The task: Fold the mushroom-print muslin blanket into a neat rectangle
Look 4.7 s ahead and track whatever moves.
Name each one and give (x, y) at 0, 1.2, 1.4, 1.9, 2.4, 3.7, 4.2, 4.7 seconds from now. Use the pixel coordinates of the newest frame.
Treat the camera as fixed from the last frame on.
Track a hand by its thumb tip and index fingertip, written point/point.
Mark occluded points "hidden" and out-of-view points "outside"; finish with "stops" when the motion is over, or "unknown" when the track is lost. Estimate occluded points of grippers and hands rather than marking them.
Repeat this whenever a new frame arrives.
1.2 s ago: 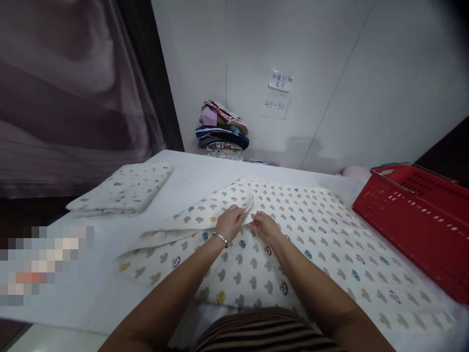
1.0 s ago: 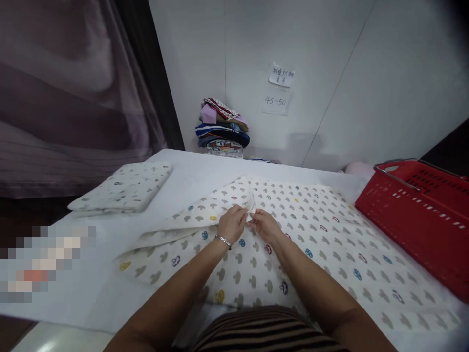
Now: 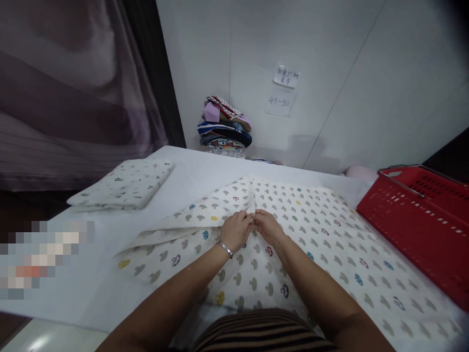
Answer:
mushroom-print muslin blanket: (287, 242) (263, 224) (263, 223) (261, 223) (259, 224) (258, 238) (258, 236) (259, 233)
left hand: (249, 225)/(252, 219) (185, 150)/(185, 152) (182, 167)/(181, 168) unknown

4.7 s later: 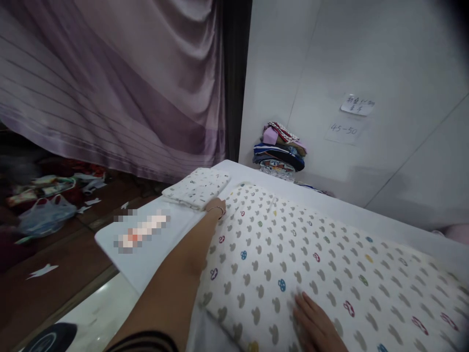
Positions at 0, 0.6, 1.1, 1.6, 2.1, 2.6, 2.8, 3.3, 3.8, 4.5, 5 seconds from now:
mushroom-print muslin blanket: (308, 275) (307, 270) (308, 271) (302, 265) (297, 263) (299, 264) (300, 263) stops
right hand: (310, 330)/(295, 308) (300, 312)/(289, 294) (301, 298)/(291, 277) (293, 229)/(294, 218) (315, 212)/(312, 208) (324, 215)/(322, 216) (326, 212)/(323, 213) (327, 211)/(322, 210) (318, 209)/(316, 208) (316, 206)/(315, 208) (324, 209)/(323, 209)

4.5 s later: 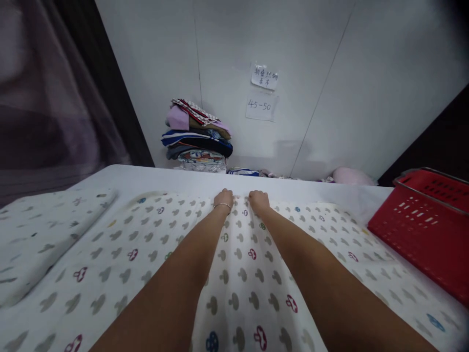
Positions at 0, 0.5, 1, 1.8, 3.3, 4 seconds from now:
left hand: (230, 196)/(231, 197) (246, 206)/(246, 200) (245, 206)/(245, 200) (189, 210)/(184, 202) (194, 194)/(198, 192) (163, 199)/(163, 198)
right hand: (251, 197)/(250, 199) (258, 198)/(258, 197) (288, 200)/(286, 201) (244, 220)/(245, 208) stops

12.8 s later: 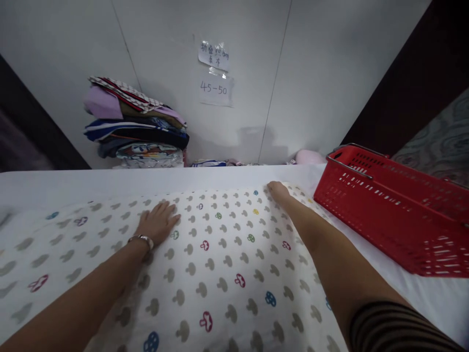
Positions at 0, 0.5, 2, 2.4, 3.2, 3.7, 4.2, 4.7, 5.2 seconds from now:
right hand: (271, 190)/(268, 189) (271, 188)/(267, 188) (233, 198)/(233, 192) (237, 190)/(234, 192) (237, 190)/(235, 191) (273, 186)/(269, 183) (272, 185)/(269, 185) (275, 185)/(272, 187) (273, 183)/(271, 179)

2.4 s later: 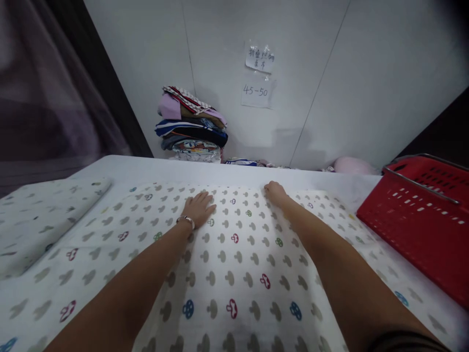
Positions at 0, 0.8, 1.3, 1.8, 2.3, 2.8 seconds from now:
mushroom-print muslin blanket: (232, 256) (230, 253) (227, 249) stops
right hand: (268, 190)/(265, 191) (268, 189)/(266, 190) (307, 191)/(302, 188) (306, 191)/(302, 190) (309, 191)/(305, 193) (307, 188)/(305, 183)

